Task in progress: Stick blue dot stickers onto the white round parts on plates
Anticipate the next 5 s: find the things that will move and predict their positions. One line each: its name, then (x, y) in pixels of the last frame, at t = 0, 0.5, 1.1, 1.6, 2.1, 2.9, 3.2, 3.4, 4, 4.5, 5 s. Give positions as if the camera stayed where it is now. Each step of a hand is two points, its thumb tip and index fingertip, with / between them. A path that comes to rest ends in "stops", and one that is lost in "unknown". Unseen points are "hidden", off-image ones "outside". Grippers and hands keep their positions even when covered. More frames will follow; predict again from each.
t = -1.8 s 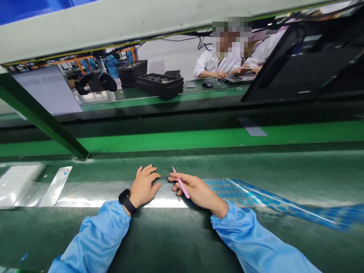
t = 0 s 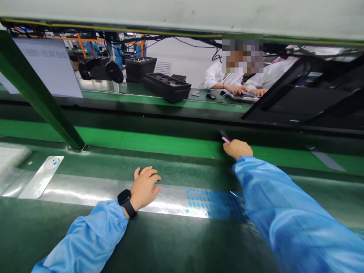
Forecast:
pink tweezers: (210, 160) (189, 181) (198, 190) (196, 191) (199, 188) (182, 183) stops
silvery white plate with round part: (222, 170) (174, 198) (181, 231) (178, 224) stops
left hand: (158, 187)/(161, 182) (151, 168)/(142, 157) (167, 207)/(171, 195) (166, 218)/(169, 200) (167, 218)/(170, 201) (166, 218)/(168, 203) stops

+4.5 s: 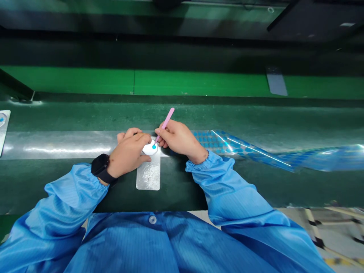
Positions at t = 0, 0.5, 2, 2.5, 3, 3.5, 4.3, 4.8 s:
pink tweezers: (165, 124) (164, 124) (162, 126) (167, 123) (165, 122) (163, 123) (173, 121) (173, 121)
silvery white plate with round part: (148, 165) (148, 164) (148, 164) (147, 163) (147, 163) (147, 163) (129, 148) outside
left hand: (147, 159)/(149, 146) (147, 158)/(149, 147) (147, 157)/(151, 151) (144, 156)/(150, 149) (144, 155)/(149, 148) (144, 155)/(148, 148) (123, 133)/(130, 126) outside
right hand: (155, 131)/(158, 135) (154, 131)/(158, 136) (154, 132)/(156, 135) (156, 127)/(160, 132) (155, 127)/(159, 132) (154, 127)/(157, 133) (159, 123)/(164, 130) (158, 122)/(164, 128)

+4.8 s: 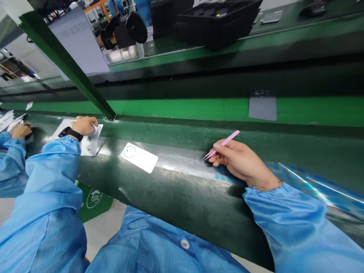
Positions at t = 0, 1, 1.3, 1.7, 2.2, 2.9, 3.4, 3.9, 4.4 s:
pink tweezers: (222, 145) (238, 147) (239, 143) (235, 142) (222, 149) (215, 148) (214, 148) (214, 148) (216, 147)
white plate with round part and logo: (139, 157) (167, 169) (183, 178) (182, 177) (186, 178) stops
left hand: (95, 127)/(95, 126) (160, 154)/(165, 161) (191, 159)/(204, 165) (184, 176)/(188, 160) (190, 179)/(190, 161) (191, 180)/(191, 162) (190, 180)/(190, 163) (190, 179)/(191, 168) (189, 178)/(192, 167)
right hand: (205, 144)/(211, 151) (218, 150)/(226, 154) (219, 145)/(226, 148) (219, 144)/(223, 150) (204, 147)/(212, 154) (198, 150)/(203, 155) (200, 151)/(203, 155) (200, 151)/(202, 154) (201, 148)/(206, 152)

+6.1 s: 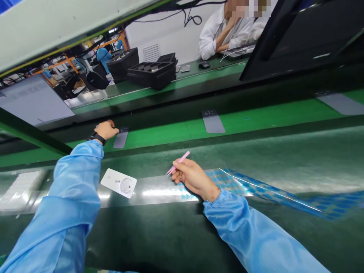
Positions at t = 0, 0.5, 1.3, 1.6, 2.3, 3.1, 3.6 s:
pink tweezers: (178, 163) (186, 159) (187, 164) (188, 166) (175, 170) stops
white plate with round part and logo: (109, 148) (90, 139) stops
silvery white plate with round part: (121, 138) (123, 134) (163, 210) (164, 209) stops
left hand: (116, 131)/(112, 127) (117, 131)/(118, 125) (156, 209)/(157, 199) (162, 207)/(161, 184) (164, 209)/(165, 187) (163, 208)/(164, 187) (163, 208)/(166, 190)
right hand: (169, 162)/(173, 170) (175, 158)/(180, 164) (176, 170)/(181, 174) (173, 168)/(181, 175) (165, 176)/(169, 178) stops

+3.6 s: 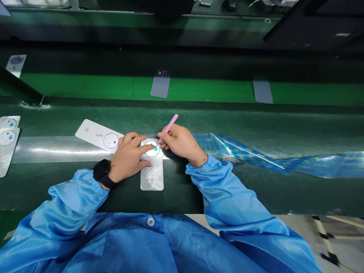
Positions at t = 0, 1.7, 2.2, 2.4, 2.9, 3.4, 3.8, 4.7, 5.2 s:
pink tweezers: (168, 130) (176, 121) (186, 126) (179, 131) (179, 129) (164, 127) stops
silvery white plate with round part: (152, 165) hidden hidden hidden (1, 154) stops
silvery white plate with round part: (160, 83) (160, 83) (143, 78) (136, 75) (147, 159) (148, 163) stops
left hand: (148, 163)/(153, 148) (68, 94)/(62, 91) (135, 85)/(133, 76) (131, 72)/(132, 64) (138, 163)/(140, 156) (146, 166)/(149, 150) (146, 166)/(150, 152) (145, 165)/(151, 152) (144, 164)/(152, 152)
right hand: (158, 135)/(160, 138) (168, 120)/(170, 128) (172, 131)/(178, 134) (170, 136)/(174, 139) (169, 133)/(173, 138) (155, 133)/(158, 138) stops

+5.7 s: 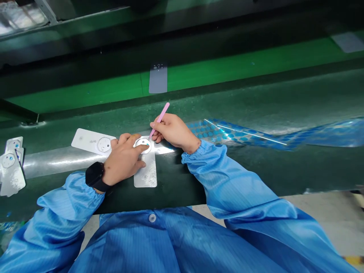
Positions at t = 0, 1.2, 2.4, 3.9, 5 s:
pink tweezers: (159, 120) (168, 116) (175, 127) (158, 128) (157, 128)
silvery white plate with round part: (145, 162) (84, 160) hidden (11, 173) (11, 173)
silvery white plate with round part: (158, 78) (158, 78) hidden (143, 164) (143, 164)
left hand: (140, 163)/(146, 149) (75, 139)/(78, 138) (129, 84)/(129, 76) (147, 164)/(147, 147) (147, 164)/(148, 150)
right hand: (147, 125)/(152, 129) (158, 116)/(162, 123) (165, 132)/(168, 135) (150, 133)/(152, 138) (150, 133)/(153, 138)

